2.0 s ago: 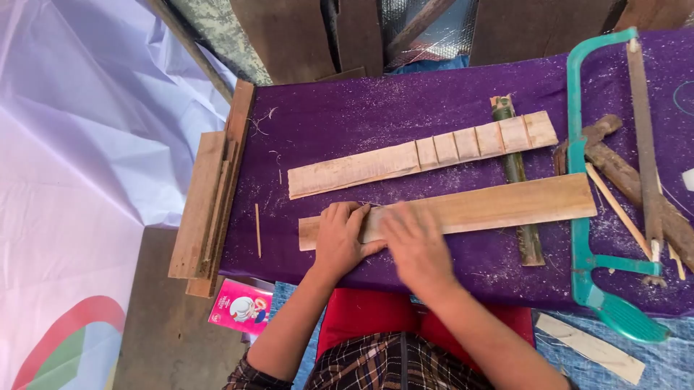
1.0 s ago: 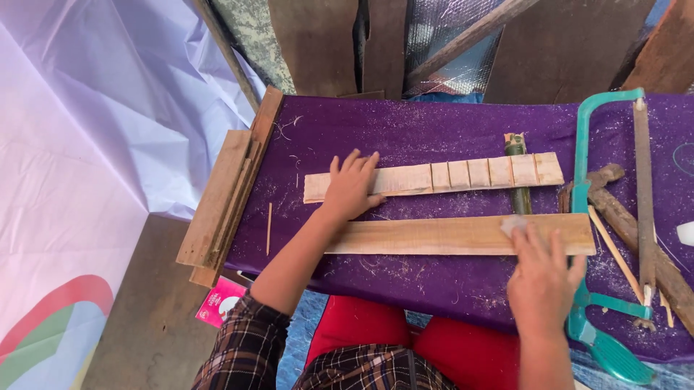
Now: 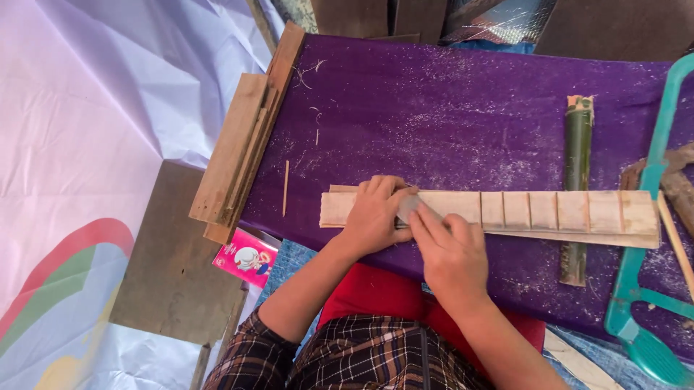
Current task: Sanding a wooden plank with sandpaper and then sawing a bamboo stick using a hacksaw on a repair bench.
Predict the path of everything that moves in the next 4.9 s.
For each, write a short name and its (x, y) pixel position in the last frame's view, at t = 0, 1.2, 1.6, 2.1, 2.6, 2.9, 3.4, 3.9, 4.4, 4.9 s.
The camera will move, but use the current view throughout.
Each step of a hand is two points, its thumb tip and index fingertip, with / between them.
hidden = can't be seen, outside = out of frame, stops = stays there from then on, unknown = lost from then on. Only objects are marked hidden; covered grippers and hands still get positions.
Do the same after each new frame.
pale wooden plank with cross ribs: (486, 210) (491, 205) (590, 192) (554, 213) (494, 236) (477, 241) (482, 244) (537, 218) (572, 146) (603, 118)
small piece of sandpaper: (409, 208) (459, 262) (644, 288) (536, 228) (462, 248) (673, 149) (686, 152) (536, 205) (555, 231) (488, 224)
left hand: (414, 232)/(415, 192) (389, 218)/(383, 179) (404, 229)/(414, 220) (405, 301)/(419, 287) (378, 312)/(390, 297) (363, 317)/(377, 304) (362, 319)/(374, 311) (392, 282)/(420, 282) (441, 290)/(431, 261) (466, 295)/(457, 237)
right hand: (424, 229)/(413, 215) (476, 273)/(476, 254) (623, 311)/(652, 304) (532, 276)/(522, 247) (485, 278)/(464, 274) (667, 215)/(661, 167) (663, 221)/(664, 173) (552, 256)/(537, 220) (554, 263)/(566, 234) (474, 256)/(497, 208)

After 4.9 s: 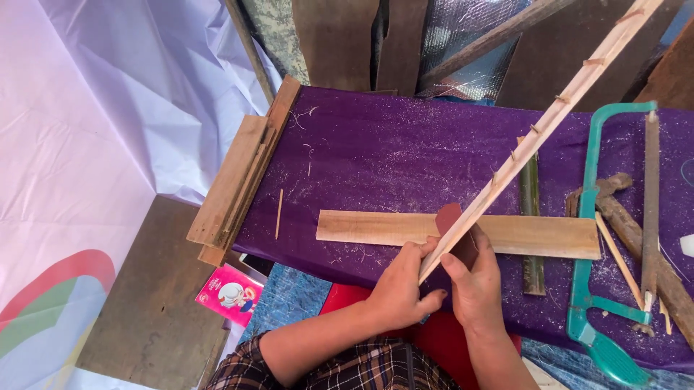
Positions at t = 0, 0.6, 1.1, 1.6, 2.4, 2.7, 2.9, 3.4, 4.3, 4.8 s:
pale wooden plank with cross ribs: (531, 143) (394, 187) (385, 225) (400, 225) (399, 238) (405, 243) (403, 243) (411, 234) (405, 244) (402, 233)
small piece of sandpaper: (455, 230) (481, 234) (447, 205) (445, 201) (477, 210) (513, 205) (511, 214) (575, 220) (577, 234) (577, 241)
left hand: (441, 294)/(432, 244) (320, 217)/(351, 140) (235, 240)/(250, 168) (278, 250)/(275, 199) (288, 283)/(268, 211) (284, 288)/(266, 215) (285, 288)/(268, 208) (286, 263)/(265, 184) (283, 279)/(261, 215) (282, 257)/(264, 188)
right hand: (445, 255)/(463, 219) (477, 295)/(479, 253) (470, 256)/(446, 227) (475, 253)/(443, 217) (480, 242)/(465, 219) (523, 252)/(507, 220) (518, 253)/(502, 222) (554, 243)/(565, 223) (551, 214)/(553, 224) (562, 244)/(599, 233)

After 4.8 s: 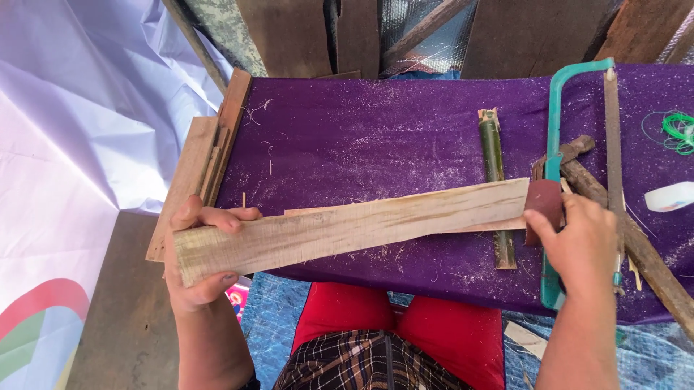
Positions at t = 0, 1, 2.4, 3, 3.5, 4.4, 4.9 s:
pale wooden plank with cross ribs: (358, 226) (359, 228) (366, 217) (365, 226) (369, 236) (361, 215) (365, 207)
small piece of sandpaper: (543, 206) (510, 192) (504, 198) (488, 181) (509, 186) (431, 229) (431, 224)
left hand: (230, 272)/(194, 201) (246, 276)/(217, 223) (247, 262)/(218, 216) (244, 278)/(212, 240) (237, 280)/(203, 253) (204, 192)/(189, 183) (187, 186)/(215, 162)
right hand: (528, 211)/(564, 195) (510, 210)/(500, 190) (504, 220)/(493, 198) (489, 208)/(472, 183) (519, 215)/(502, 185) (438, 260)/(419, 239) (448, 256)/(421, 233)

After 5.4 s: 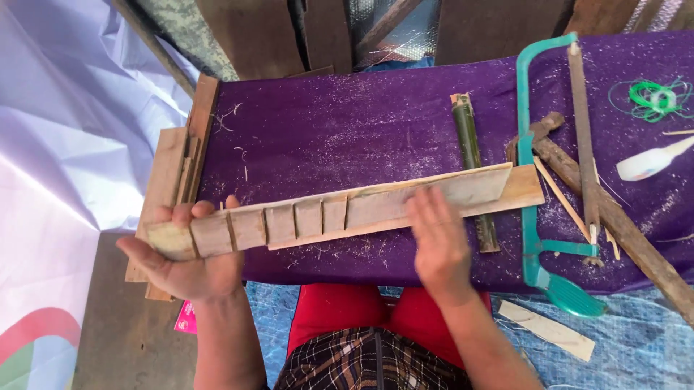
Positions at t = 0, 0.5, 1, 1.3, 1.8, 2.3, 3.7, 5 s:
pale wooden plank with cross ribs: (338, 213) (344, 224) (342, 222) (337, 211) (326, 211) (317, 216) stops
small piece of sandpaper: (419, 197) (431, 193) (485, 184) (410, 200) (378, 207) (434, 189) hidden (490, 203)
left hand: (122, 241)/(165, 218) (94, 273)/(148, 260) (90, 268)/(152, 265) (111, 250)/(178, 218) (117, 247)/(171, 216) (116, 254)/(167, 222) (89, 264)/(140, 228) (88, 265)/(141, 231)
right hand: (432, 222)/(410, 204) (441, 224)/(422, 202) (496, 217)/(475, 186) (420, 228)/(399, 205) (393, 233)/(366, 212) (448, 219)/(427, 190) (458, 171)/(456, 177) (490, 157)/(493, 159)

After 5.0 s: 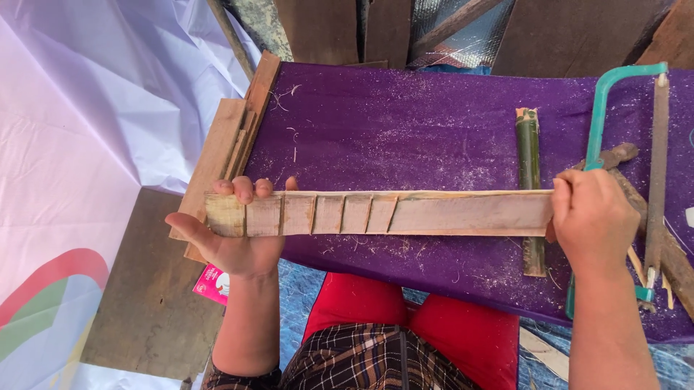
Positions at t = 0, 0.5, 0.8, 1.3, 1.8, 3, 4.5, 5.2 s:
pale wooden plank with cross ribs: (385, 213) (386, 208) (383, 211) (382, 211) (379, 208) (393, 255) (406, 188) (441, 152)
small piece of sandpaper: (553, 227) (568, 193) (556, 189) (413, 201) (442, 207) (476, 259) (620, 264) (603, 268)
left hand: (171, 219)/(225, 196) (184, 206)/(233, 187) (185, 208)/(234, 190) (184, 211)/(235, 184) (185, 205)/(236, 182) (184, 279)/(218, 240) (227, 151)/(259, 152) (307, 138)/(313, 136)
right hand: (563, 180)/(565, 182) (523, 228)/(559, 201) (542, 227)/(551, 193) (417, 247)/(401, 229) (441, 247)/(428, 226) (488, 287)/(477, 266) (611, 300)/(627, 268) (600, 301)/(612, 268)

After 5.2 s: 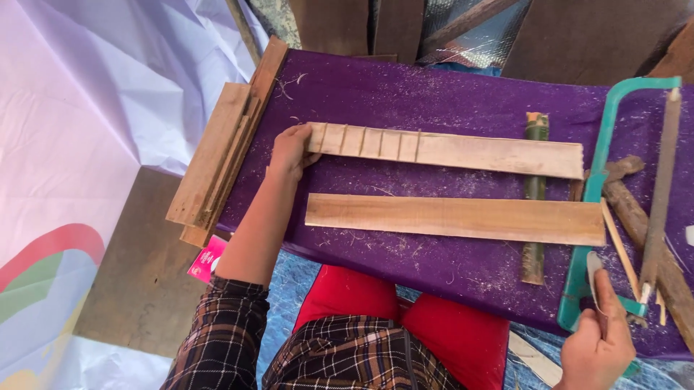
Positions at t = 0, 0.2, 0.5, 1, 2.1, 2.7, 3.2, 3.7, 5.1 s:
plain tan wooden plank: (455, 218) (455, 218) (455, 218) (448, 220) (443, 226) (435, 221) (437, 217) (424, 220) (432, 226)
small piece of sandpaper: (595, 277) (587, 272) (587, 269) (526, 224) (421, 224) (578, 220) (581, 213) (544, 213) (566, 226)
left hand: (308, 127)/(314, 125) (312, 128)/(314, 125) (325, 156)/(314, 142) (352, 243)/(348, 193) (290, 204)/(321, 179) (289, 215)/(307, 183) (293, 209)/(310, 181) (277, 206)/(305, 183) (289, 243)/(312, 211)
right hand: (590, 310)/(604, 278) (583, 302)/(594, 272) (575, 299)/(594, 267) (520, 263)/(529, 224) (412, 262)/(402, 233) (565, 259)/(568, 212) (559, 244)/(564, 212) (538, 245)/(530, 216) (493, 224)/(492, 197)

